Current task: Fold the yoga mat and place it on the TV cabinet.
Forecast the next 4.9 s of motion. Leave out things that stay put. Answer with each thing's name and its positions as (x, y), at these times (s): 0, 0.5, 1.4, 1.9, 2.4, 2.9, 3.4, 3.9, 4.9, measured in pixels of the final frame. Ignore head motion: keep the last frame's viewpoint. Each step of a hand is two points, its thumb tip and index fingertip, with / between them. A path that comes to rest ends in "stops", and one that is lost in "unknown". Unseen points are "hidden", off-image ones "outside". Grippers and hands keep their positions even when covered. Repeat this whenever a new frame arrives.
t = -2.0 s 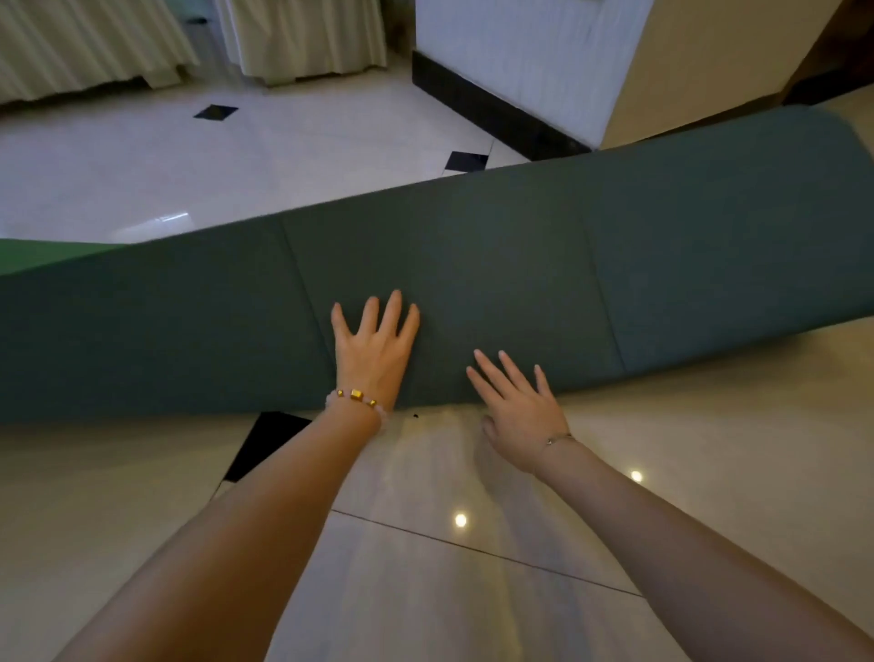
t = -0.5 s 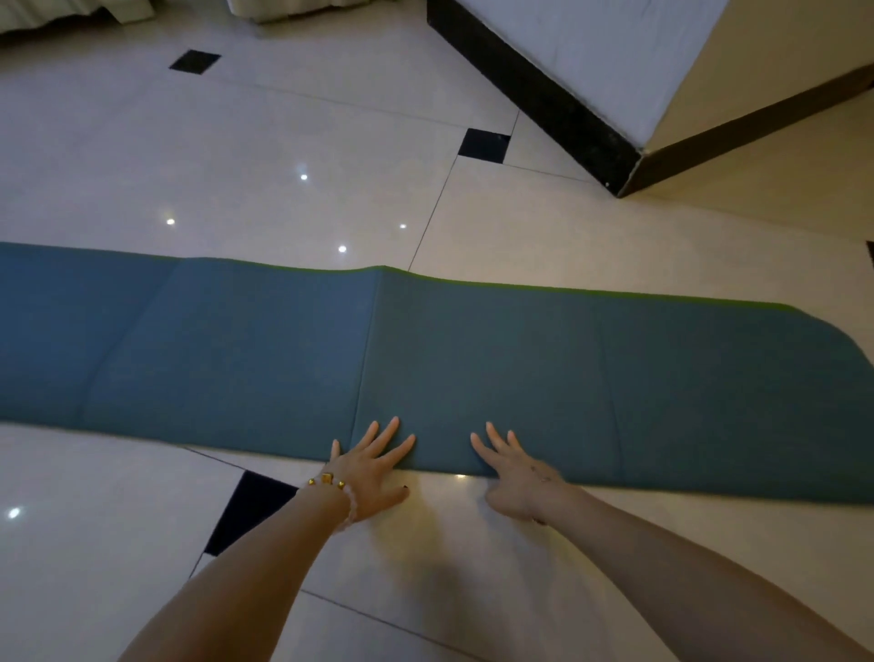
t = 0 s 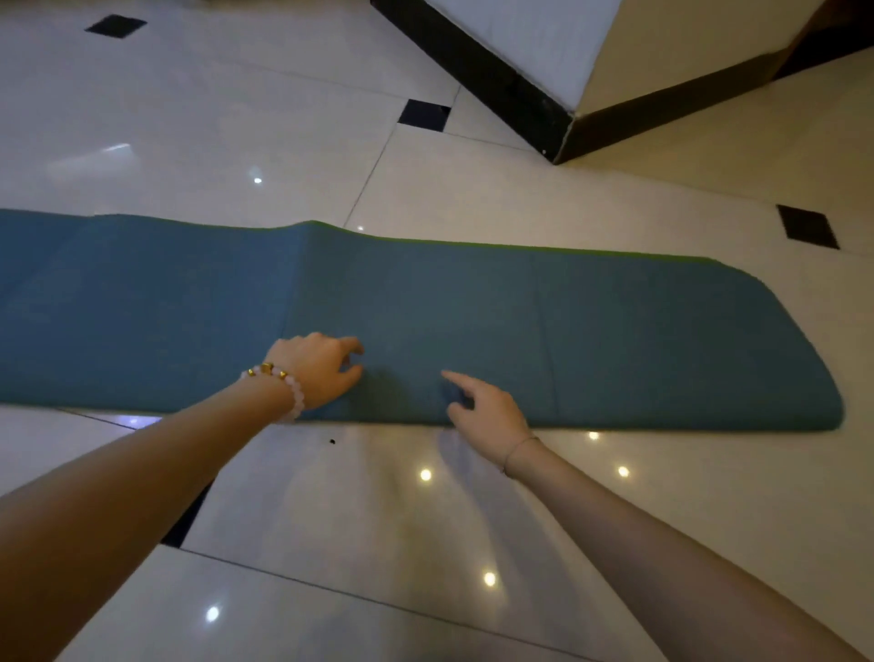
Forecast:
teal yoga mat: (369, 328) (404, 327) (255, 326) (250, 326) (242, 318) (71, 254) (34, 311) (16, 317) outside
left hand: (362, 357)/(365, 343) (481, 386)/(481, 383) (339, 399)/(357, 369) (329, 424)/(347, 363) (331, 438)/(332, 367) (214, 342)/(201, 317) (90, 469)/(92, 465) (65, 459)/(86, 411) outside
right hand: (452, 401)/(445, 368) (685, 402)/(680, 407) (465, 450)/(438, 413) (534, 367)/(551, 353) (526, 347)/(551, 342) (142, 199)/(102, 117) (201, 434)/(171, 380) (172, 439)/(146, 375) outside

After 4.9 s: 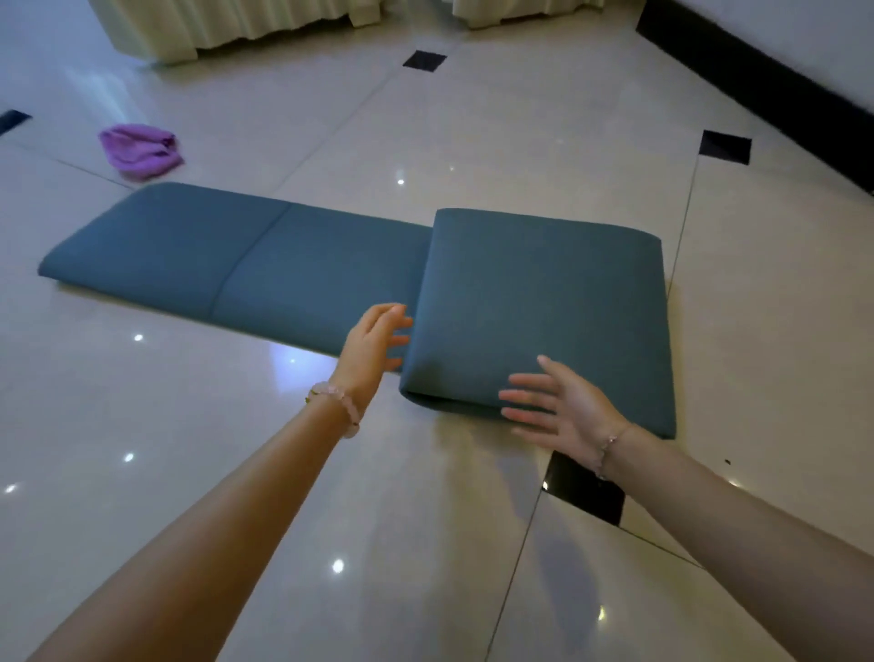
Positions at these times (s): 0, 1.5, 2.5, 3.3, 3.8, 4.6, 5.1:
teal yoga mat: (451, 300) (453, 303) (457, 298) (279, 255) (299, 245) (397, 279) (423, 270)
left hand: (401, 309)/(414, 308) (421, 343)/(399, 347) (428, 401)/(446, 358) (113, 301)/(148, 300) (151, 249)/(129, 236) (217, 347)/(246, 308) (242, 339)/(249, 294)
right hand: (533, 360)/(506, 382) (513, 358)/(491, 364) (500, 382)/(499, 350) (280, 275)/(277, 272) (306, 261)/(295, 265) (306, 397)/(276, 389) (383, 301)/(353, 278)

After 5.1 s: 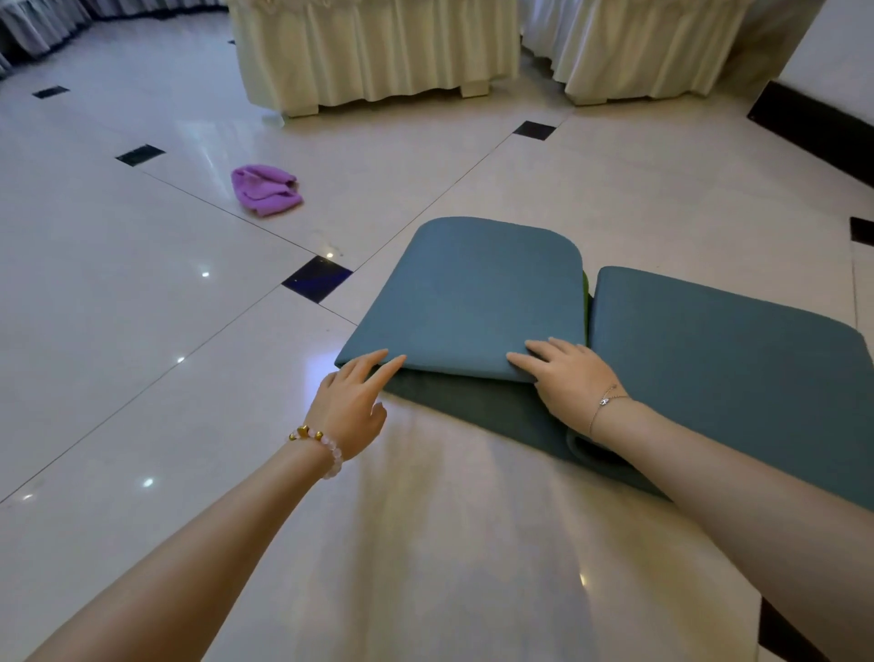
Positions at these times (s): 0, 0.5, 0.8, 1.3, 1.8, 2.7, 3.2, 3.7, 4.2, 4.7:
teal yoga mat: (601, 341) (608, 374) (610, 369) (732, 336) (752, 382) (707, 360) (577, 363) (607, 357) (614, 358) (634, 354)
left hand: (380, 397)/(396, 347) (403, 376)/(422, 320) (417, 354)/(415, 294) (588, 341)/(587, 266) (596, 435)/(652, 381) (600, 329)/(619, 265) (398, 340)/(386, 298) (388, 314)/(384, 329) (351, 313)/(380, 324) (453, 298)/(424, 278)
right hand: (548, 371)/(511, 341) (639, 332)/(588, 311) (613, 246)/(581, 249) outside outside outside (495, 250)/(478, 214) (505, 335)/(486, 308) (507, 378)/(480, 316) (557, 356)/(524, 341)

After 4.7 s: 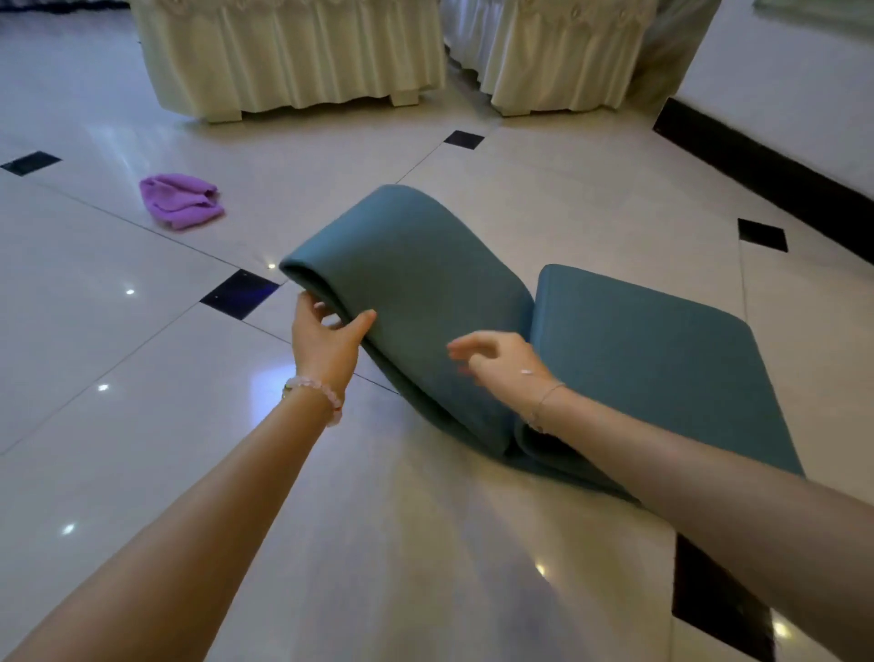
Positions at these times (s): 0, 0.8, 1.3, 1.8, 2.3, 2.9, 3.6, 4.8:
teal yoga mat: (546, 355) (666, 369) (691, 365) (636, 364) (542, 366) (539, 371) (475, 364) (550, 373)
left hand: (371, 309)/(341, 290) (675, 477)/(711, 412) (656, 420)/(615, 327) (558, 305)/(524, 265) (340, 404)/(315, 422) (389, 433)/(428, 374) (207, 266)/(144, 245) (533, 477)/(539, 403)
right hand: (476, 361)/(445, 348) (732, 411)/(752, 364) (742, 367)/(742, 365) (652, 188)/(630, 190) (519, 426)/(532, 367) (539, 443)/(532, 371) (539, 442)/(531, 368) (781, 412)/(773, 435)

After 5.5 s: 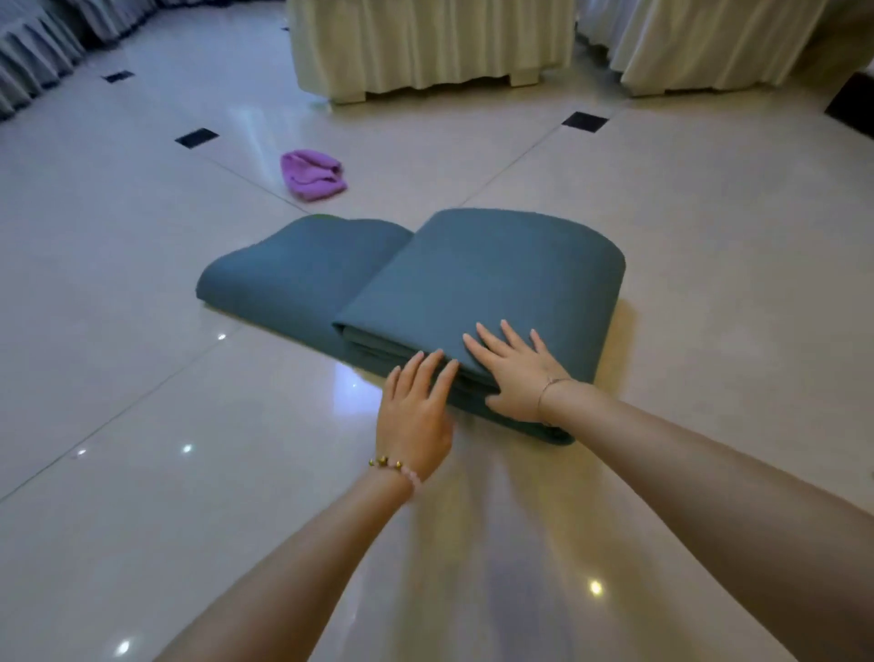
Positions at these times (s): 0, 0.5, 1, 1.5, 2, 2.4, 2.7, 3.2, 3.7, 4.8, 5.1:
teal yoga mat: (457, 300) (453, 299) (558, 369) (614, 364) (523, 333) (375, 299) (346, 317) (356, 317) (356, 315) hidden hidden
left hand: (437, 416)/(453, 365) (424, 381)/(455, 326) (600, 484)/(638, 426) (658, 460)/(630, 389) (455, 370)/(494, 359) (253, 401)/(280, 375) (352, 396)/(347, 362) (357, 426)/(347, 378) (324, 412)/(304, 361) unknown
right hand: (481, 385)/(464, 326) (553, 384)/(492, 334) (772, 481)/(700, 422) (794, 400)/(857, 331) (725, 248)/(669, 188) (411, 360)/(386, 326) (412, 419)/(399, 375) (443, 361)/(463, 339) (404, 356)/(432, 375) unknown

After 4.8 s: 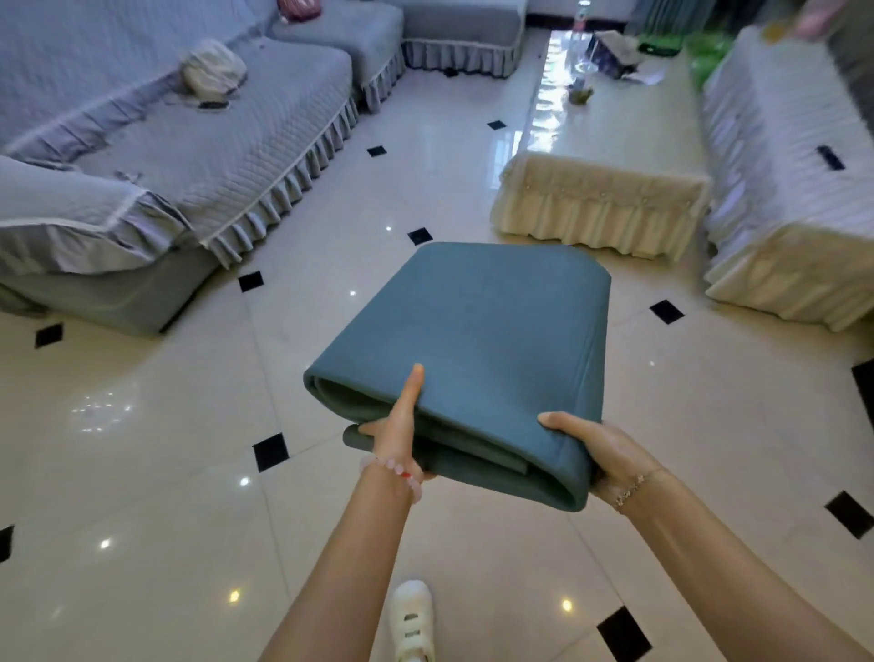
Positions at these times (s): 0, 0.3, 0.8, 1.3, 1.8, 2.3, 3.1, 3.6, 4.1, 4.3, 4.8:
teal yoga mat: (471, 358) (381, 314) (339, 203) (327, 114) (285, 45) (303, 23) outside outside outside outside outside
left hand: (423, 362)/(390, 408) (327, 343)/(302, 385) (299, 207)/(293, 256) (306, 128)/(299, 152) (266, 51)/(266, 60) (296, 11)/(299, 41) outside outside outside outside outside
right hand: (535, 418)/(539, 416) (433, 363)/(445, 358) (400, 233)/(399, 239) (383, 107)/(379, 123) (315, 21)/outside (329, 43)/(316, 25) outside outside outside outside outside

